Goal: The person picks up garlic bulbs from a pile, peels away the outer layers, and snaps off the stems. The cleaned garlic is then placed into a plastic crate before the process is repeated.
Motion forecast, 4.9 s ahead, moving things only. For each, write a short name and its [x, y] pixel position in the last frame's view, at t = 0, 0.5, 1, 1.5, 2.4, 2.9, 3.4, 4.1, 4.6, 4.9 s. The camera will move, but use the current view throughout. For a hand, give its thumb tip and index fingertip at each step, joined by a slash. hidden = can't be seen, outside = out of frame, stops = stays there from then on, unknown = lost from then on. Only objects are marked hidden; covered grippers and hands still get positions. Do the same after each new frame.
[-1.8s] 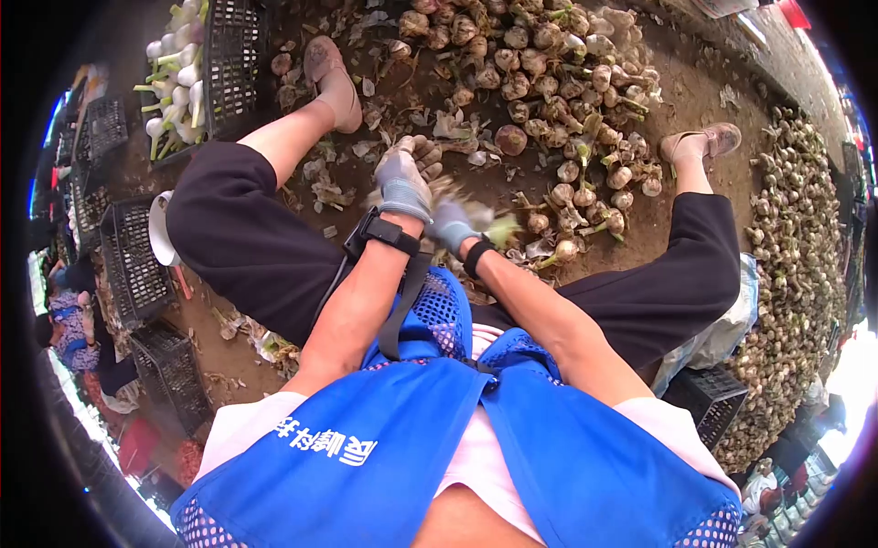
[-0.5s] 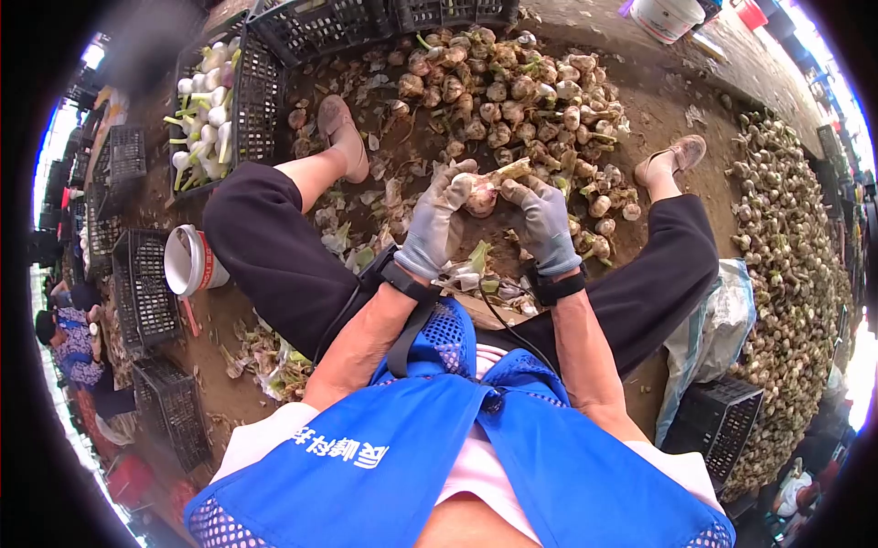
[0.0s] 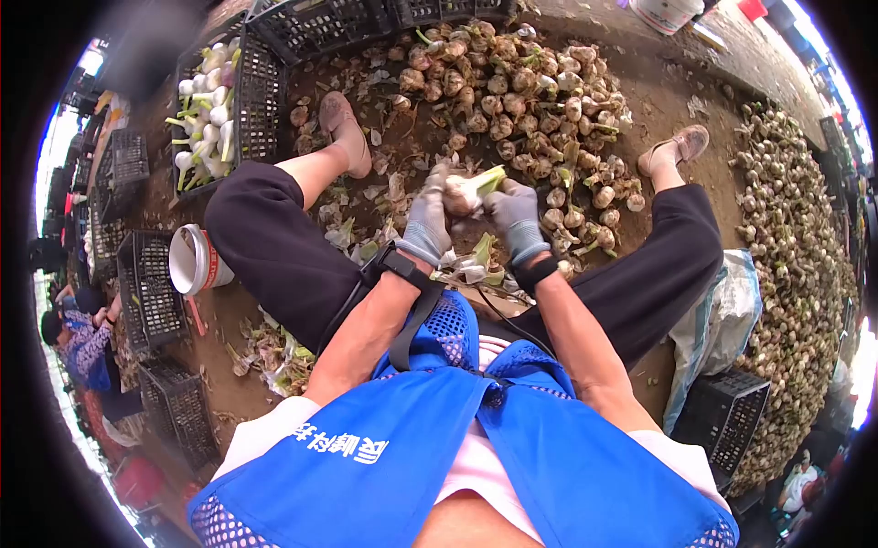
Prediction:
large purplish garlic bulb: [462, 195] [480, 171] [477, 188] [446, 192] [437, 172] [448, 201] hidden hidden hidden hidden
left hand: [448, 172]/[463, 170] [490, 185]/[460, 144] [469, 170]/[477, 164] [441, 166]/[464, 174] [410, 164]/[420, 170] [429, 171]/[433, 172] [420, 167]/[434, 171] [450, 180]/[462, 186] [441, 174]/[451, 177] [467, 188]/[476, 193]
right hand: [489, 194]/[480, 185] [509, 192]/[496, 180] [489, 212]/[475, 206] [525, 208]/[523, 204] [499, 186]/[487, 176] [469, 206]/[453, 201] [504, 20]/[500, 12] [525, 239]/[519, 227] [534, 247]/[532, 237] [503, 203]/[498, 200]

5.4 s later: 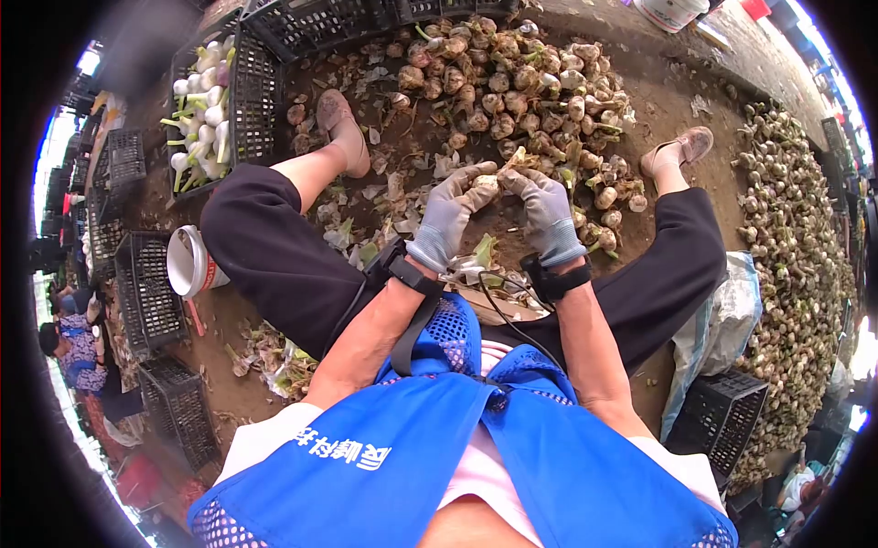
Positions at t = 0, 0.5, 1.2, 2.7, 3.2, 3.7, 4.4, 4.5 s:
small garlic bulb: [486, 185] [480, 185] [476, 190] [461, 189] [477, 187] [481, 192] [436, 174] [443, 171]
left hand: [488, 184]/[493, 166] [481, 183]/[487, 166] [466, 177]/[474, 166] [448, 167]/[479, 184] [458, 162]/[475, 165] [492, 185]/[493, 180] [428, 157]/[443, 151] [422, 153]/[437, 148]
right hand: [513, 171]/[505, 169] [504, 177]/[497, 173] [498, 189]/[493, 184] [507, 191]/[488, 185] [493, 193]/[493, 172] [496, 194]/[489, 170] [543, 207]/[517, 168] [505, 213]/[488, 188]

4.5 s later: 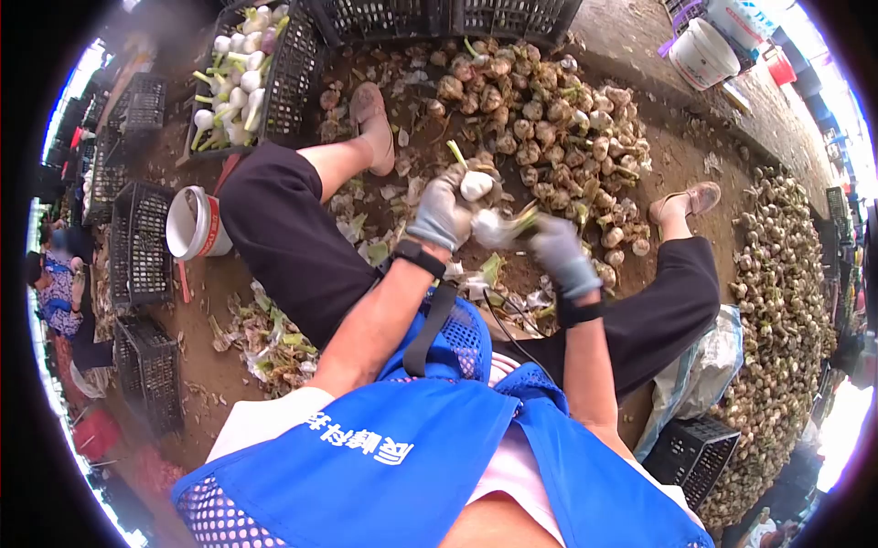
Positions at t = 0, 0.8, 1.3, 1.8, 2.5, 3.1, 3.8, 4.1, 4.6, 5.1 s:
small garlic bulb: [476, 185] [513, 62] hidden hidden hidden hidden hidden hidden hidden hidden
pale garlic bulb with green stem: hidden hidden [561, 251] [516, 232] [512, 208] [509, 205] [502, 206] [513, 201] [508, 215] [480, 198]
left hand: [459, 164]/[475, 162] [452, 180]/[466, 194] [484, 194]/[498, 205] [497, 201]/[502, 207] [501, 187]/[506, 192] [497, 183]/[503, 187] [487, 181]/[508, 205] [533, 206]/[516, 178] [504, 189]/[514, 194] [474, 172]/[495, 179]
right hand: [532, 236]/[519, 210] [524, 100]/[525, 97] [564, 261]/[572, 259] [536, 240]/[533, 235] [538, 203]/[531, 198] [540, 204]/[533, 193] [530, 219]/[522, 201] [520, 232]/[514, 217] [535, 223]/[527, 211] [569, 218]/[562, 205]

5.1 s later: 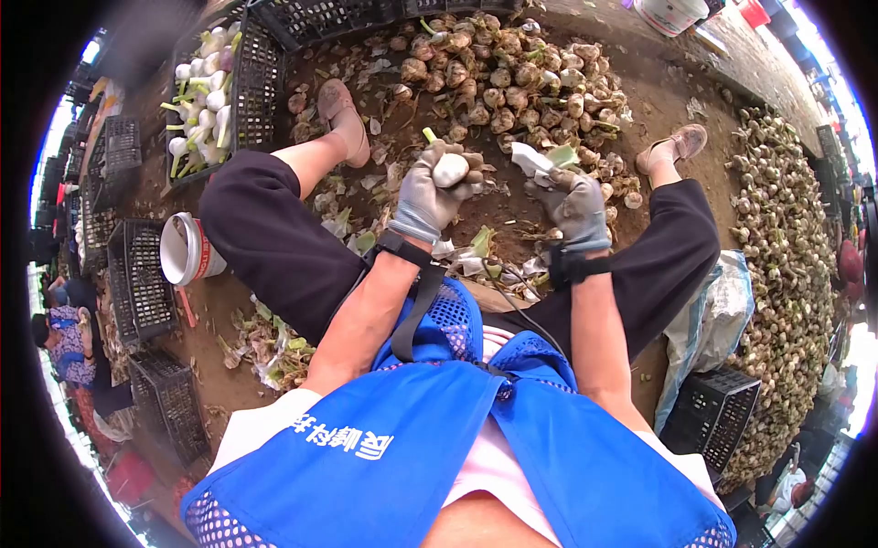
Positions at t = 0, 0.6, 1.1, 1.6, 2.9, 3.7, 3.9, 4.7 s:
pale garlic bulb with green stem: [450, 170] [468, 179] [468, 177] [451, 169] hidden hidden hidden hidden
left hand: [440, 145]/[462, 148] [464, 155]/[473, 152] [456, 154]/[468, 152] [435, 152]/[449, 145] [443, 159]/[455, 158] [464, 159]/[476, 166] [463, 155]/[477, 151] [466, 158]/[484, 151]
right hand: [546, 176]/[537, 164] [498, 180]/[489, 171] [491, 211]/[483, 199] [458, 246]/[463, 243] [555, 77]/[548, 78] [496, 181]/[496, 167] [510, 173]/[500, 158] [526, 170]/[532, 147]

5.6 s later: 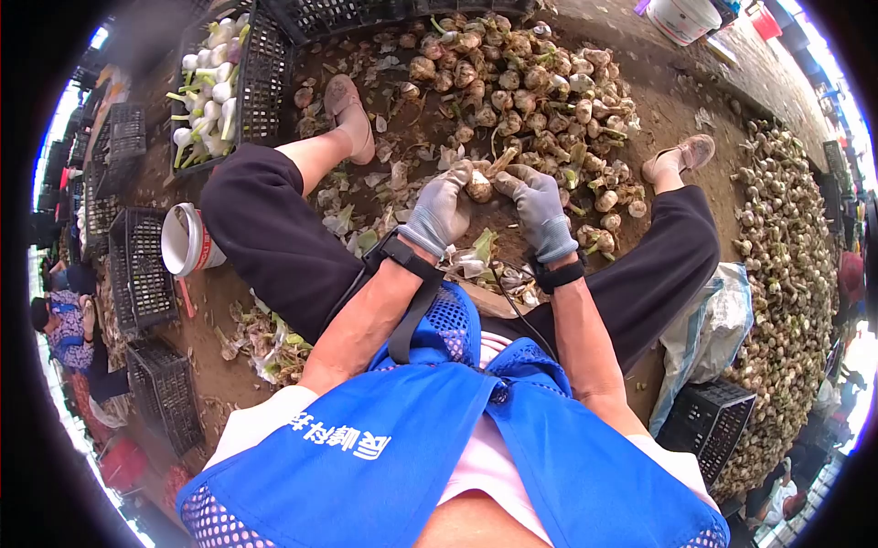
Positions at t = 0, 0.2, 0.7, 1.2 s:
left hand: [465, 165]/[483, 162] [459, 162]/[479, 159] [451, 162]/[464, 164] [451, 152]/[477, 171]
right hand: [499, 171]/[491, 170] [501, 176]/[492, 173] [492, 189]/[483, 179] [498, 191]/[490, 182]

